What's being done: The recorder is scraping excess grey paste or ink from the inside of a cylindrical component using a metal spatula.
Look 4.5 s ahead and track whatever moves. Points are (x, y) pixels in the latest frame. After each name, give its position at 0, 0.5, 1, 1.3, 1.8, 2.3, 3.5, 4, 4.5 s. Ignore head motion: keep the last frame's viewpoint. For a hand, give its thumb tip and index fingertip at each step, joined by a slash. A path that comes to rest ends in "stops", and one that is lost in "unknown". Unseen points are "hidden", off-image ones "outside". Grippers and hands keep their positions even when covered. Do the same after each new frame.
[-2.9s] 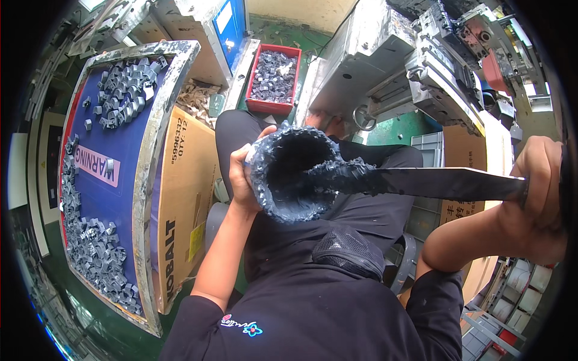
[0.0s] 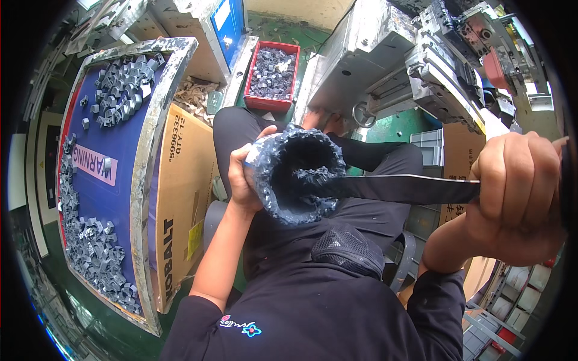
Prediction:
ink-crusted cylindrical can: (294, 176) (298, 179) (296, 173) (299, 172) (295, 169) (299, 169) (275, 183) (277, 179) (286, 181)
long metal spatula: hidden hidden (437, 184) (419, 172) (408, 173) (417, 163) (412, 175) (415, 198) (418, 220)
left hand: (242, 144)/(274, 127) (248, 148)/(279, 130) (247, 142)/(278, 128) (251, 145)/(281, 131) (247, 145)/(271, 128) (250, 144)/(276, 130) (232, 146)/(267, 125) (243, 145)/(279, 126) (255, 149)/(279, 130)

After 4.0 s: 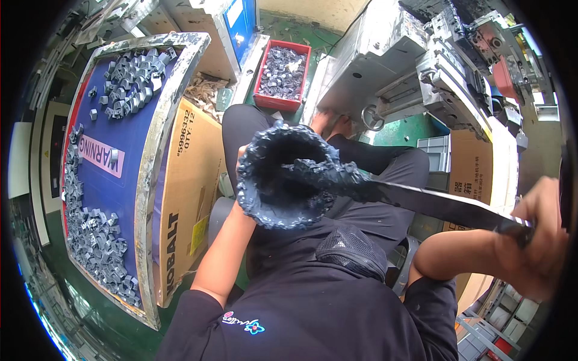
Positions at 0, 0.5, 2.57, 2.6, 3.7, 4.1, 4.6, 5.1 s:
ink-crusted cylindrical can: (287, 177) (296, 180) (307, 184) (308, 184) (311, 192) (314, 190) (308, 182) (306, 170)
long metal spatula: (425, 202) (426, 224) (424, 186) (424, 185) (444, 206) (432, 198) (430, 187) (429, 174)
left hand: (254, 141)/(292, 125) (267, 146)/(291, 129) (262, 143)/(292, 131) (263, 143)/(293, 131) (277, 151)/(304, 142) (282, 152)/(304, 145) (265, 141)/(295, 134) (262, 139)/(289, 131)

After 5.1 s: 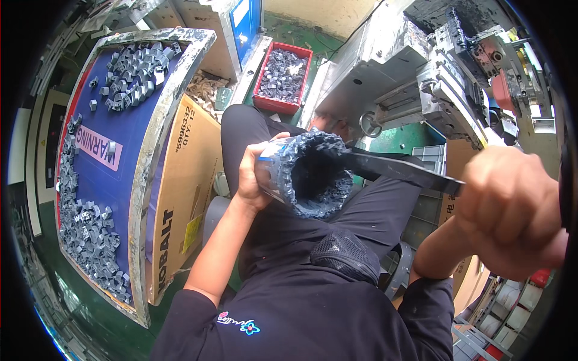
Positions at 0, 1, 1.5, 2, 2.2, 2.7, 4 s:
ink-crusted cylindrical can: (303, 173) (291, 155) (282, 165) (281, 141) (278, 138) (301, 161) (295, 165)
long metal spatula: (426, 178) (420, 163) (416, 154) (409, 161) (400, 150) (405, 158) (404, 188)
left hand: (261, 140)/(288, 134) (240, 140)/(270, 129) (240, 144)/(269, 125) (236, 138)/(262, 127) (231, 138)/(255, 128) (247, 141)/(273, 126) (248, 142)/(270, 124)

